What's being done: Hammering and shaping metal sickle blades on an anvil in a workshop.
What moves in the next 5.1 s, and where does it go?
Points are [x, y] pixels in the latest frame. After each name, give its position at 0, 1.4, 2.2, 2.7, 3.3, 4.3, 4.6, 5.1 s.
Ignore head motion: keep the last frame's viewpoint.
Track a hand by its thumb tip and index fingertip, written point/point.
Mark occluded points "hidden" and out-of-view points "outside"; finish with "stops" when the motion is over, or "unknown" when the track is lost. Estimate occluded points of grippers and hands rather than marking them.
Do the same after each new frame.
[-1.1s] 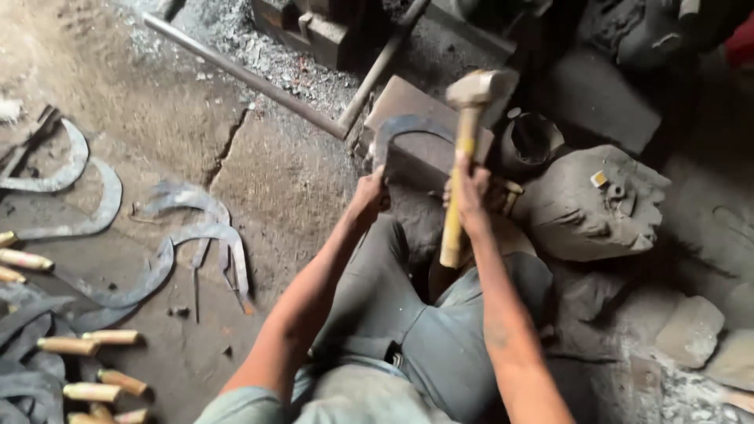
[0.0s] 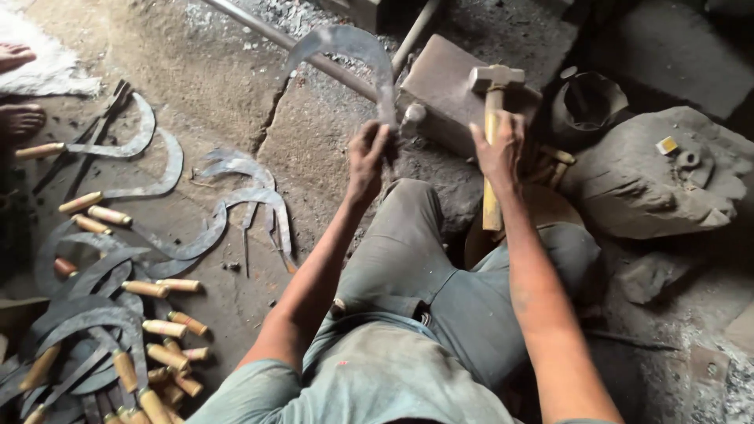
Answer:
hammer with yellow wooden handle: [494, 127] [519, 104] [526, 94] [502, 101] [499, 104] [480, 156] stops
curved metal sickle blade: [359, 45] [391, 134] [360, 151] [348, 156] [325, 154] [346, 157] [326, 169] [308, 179]
left hand: [383, 129]/[389, 129] [393, 144]/[400, 154] [361, 165]/[370, 176] [341, 168]/[343, 167] [323, 171]/[326, 175] [352, 175]/[348, 162] [319, 198]/[316, 181] [281, 163]/[290, 160]
right hand: [466, 125]/[487, 116] [487, 143]/[503, 139] [484, 135]/[495, 141] [468, 142]/[485, 144] [467, 141]/[474, 145] [396, 169]/[388, 164] [614, 187]/[613, 184] [527, 259]/[530, 256]

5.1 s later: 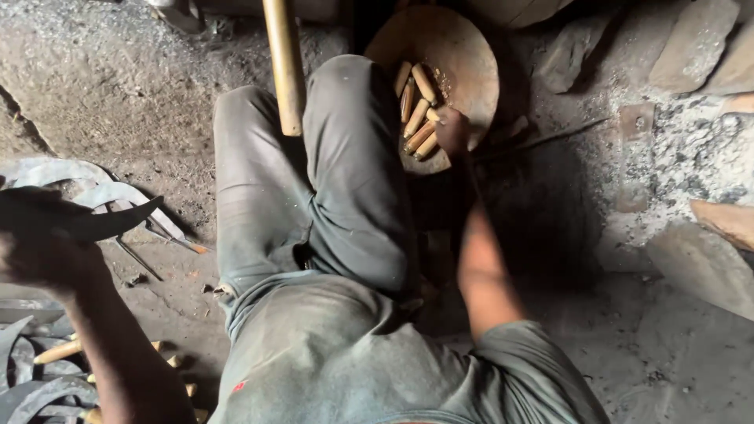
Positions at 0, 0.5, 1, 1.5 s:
curved metal sickle blade: [65, 217] [32, 178] [103, 210] [134, 252]
short wooden sickle handle: [437, 117] [413, 126] hidden hidden
left hand: [8, 221]/[36, 199] [68, 199]/[97, 189] [135, 218]/[137, 208] [275, 326]/[277, 329]
right hand: [435, 114]/[437, 109] [339, 106]/[352, 92] [380, 158]/[383, 137] unknown

